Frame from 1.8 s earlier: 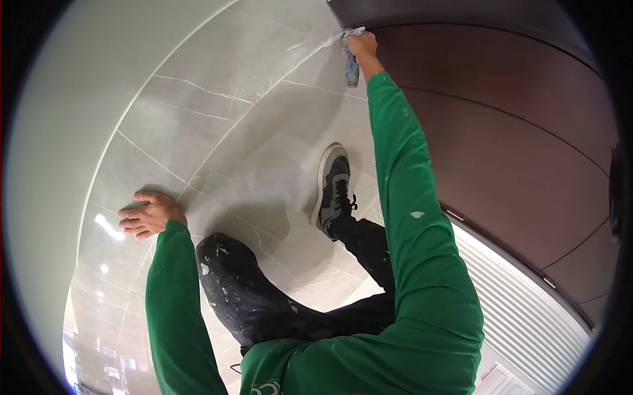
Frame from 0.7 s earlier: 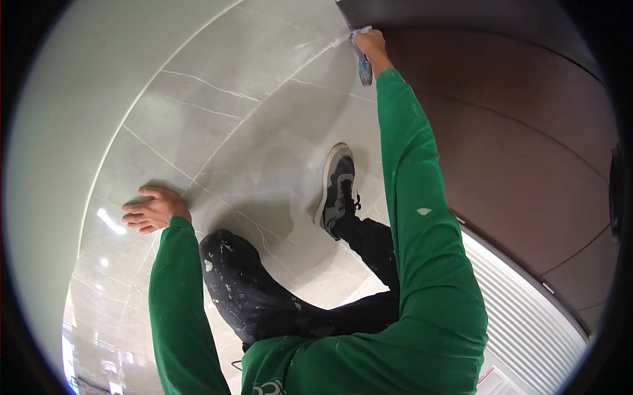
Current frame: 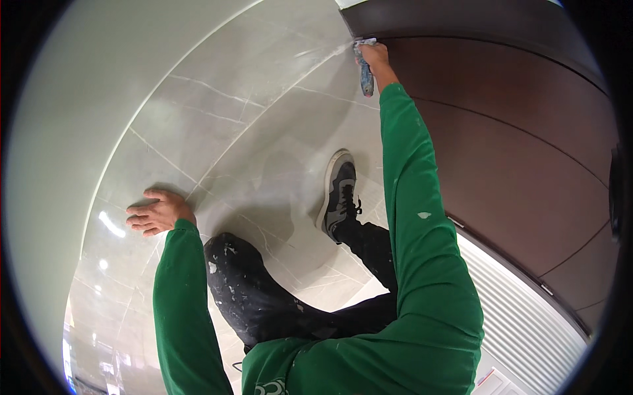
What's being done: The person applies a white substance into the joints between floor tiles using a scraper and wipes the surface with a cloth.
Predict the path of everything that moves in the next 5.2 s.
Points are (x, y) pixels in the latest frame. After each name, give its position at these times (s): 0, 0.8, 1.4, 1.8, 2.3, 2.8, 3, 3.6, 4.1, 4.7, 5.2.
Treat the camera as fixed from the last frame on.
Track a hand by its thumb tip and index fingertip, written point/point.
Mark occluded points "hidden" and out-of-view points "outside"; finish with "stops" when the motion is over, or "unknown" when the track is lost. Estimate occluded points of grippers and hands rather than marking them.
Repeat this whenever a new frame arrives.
blue-handled scraper: (366, 66) (320, 104) (250, 172) (233, 193) (270, 149) (270, 151) (271, 147) (231, 198) (238, 194) (358, 75) (358, 66)
left hand: (144, 191)/(126, 212) (144, 189)/(126, 211) (136, 211)/(121, 225) (122, 234)/(109, 242) (121, 232)/(108, 241) (123, 232)/(109, 242) (123, 233)/(109, 242) (123, 231)/(110, 240) (123, 232)/(110, 241) (119, 238)/(107, 245) (117, 241)/(105, 247)
right hand: (357, 45)/(359, 46) (313, 75)/(317, 77) (242, 142)/(248, 139) (222, 167)/(228, 161) (261, 121)/(264, 122) (266, 121)/(268, 122) (264, 119)/(267, 119) (219, 170)/(224, 167) (223, 167)/(228, 165) (360, 51)/(362, 55) (362, 44)/(363, 48)

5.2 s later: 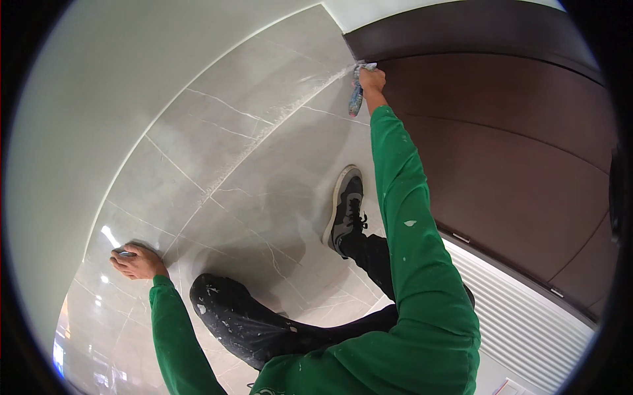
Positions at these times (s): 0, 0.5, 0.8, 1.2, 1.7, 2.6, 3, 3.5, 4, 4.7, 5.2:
blue-handled scraper: (359, 89) (363, 86) (368, 88) (369, 86) (356, 94) (272, 170) (237, 209) (344, 130) (364, 91) (356, 93) (335, 119)
right hand: (362, 67)/(363, 71) (363, 68)/(364, 69) (361, 69)/(361, 72) (365, 67)/(365, 70) (350, 75)/(350, 78) (268, 141)/(268, 147) (231, 180)/(235, 182) (333, 105)/(339, 106) (359, 69)/(368, 72) (349, 78)/(359, 76) (325, 99)/(331, 99)

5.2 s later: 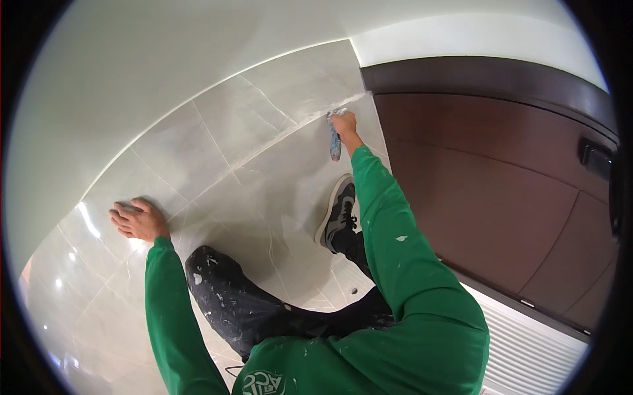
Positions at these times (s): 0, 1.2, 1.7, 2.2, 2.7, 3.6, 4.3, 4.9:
blue-handled scraper: (336, 134) (253, 193) (310, 141) (228, 156) (195, 166) (202, 87) stops
left hand: (132, 200)/(113, 204) (141, 196)/(119, 201) (148, 244)/(118, 248) (153, 259)/(139, 269) (154, 258)/(132, 268) (164, 267)/(127, 273) (165, 271)/(128, 274) (165, 273)/(128, 276)
right hand: (332, 116)/(336, 117) (235, 177)/(237, 177) (278, 147)/(278, 128) (213, 174)/(211, 169) (184, 178)/(178, 170) (200, 90)/(204, 86) stops

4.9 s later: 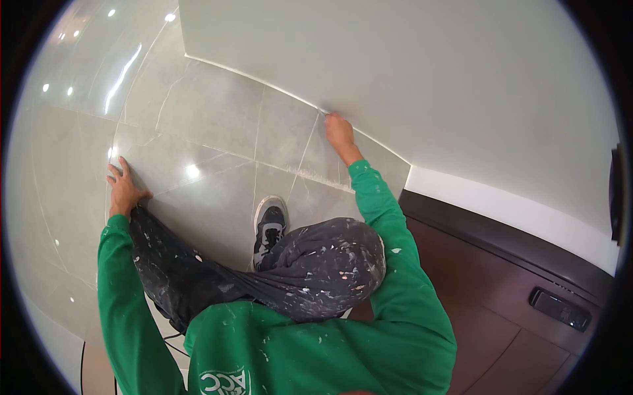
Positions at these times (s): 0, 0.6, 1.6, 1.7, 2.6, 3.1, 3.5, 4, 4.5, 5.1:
blue-handled scraper: (327, 118) (323, 129) (325, 148) (326, 147) (320, 141) (312, 168) (305, 182) (308, 177) (308, 158) (307, 149)
right hand: (327, 121)/(328, 122) (324, 133)/(324, 134) (317, 131)/(325, 128) (317, 130)/(326, 127) (316, 139)/(324, 131) (306, 166)/(315, 156) (301, 184)/(309, 175) (310, 158)/(313, 157) (311, 139)/(317, 141) (311, 131)/(319, 131)

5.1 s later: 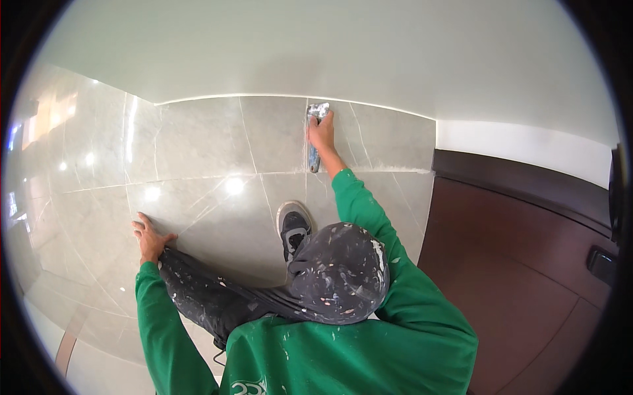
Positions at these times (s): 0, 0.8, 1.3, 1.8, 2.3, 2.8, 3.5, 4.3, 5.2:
blue-handled scraper: (315, 137) (315, 138) (315, 134) (315, 131) (318, 120) (309, 114) (308, 110) (317, 128) (320, 112)

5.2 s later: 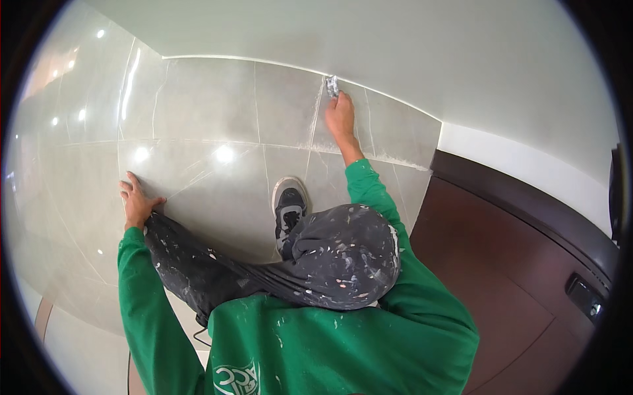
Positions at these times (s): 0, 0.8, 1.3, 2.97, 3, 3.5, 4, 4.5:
blue-handled scraper: (333, 93) (333, 85) (332, 98) (337, 112) (338, 112) (329, 111) stops

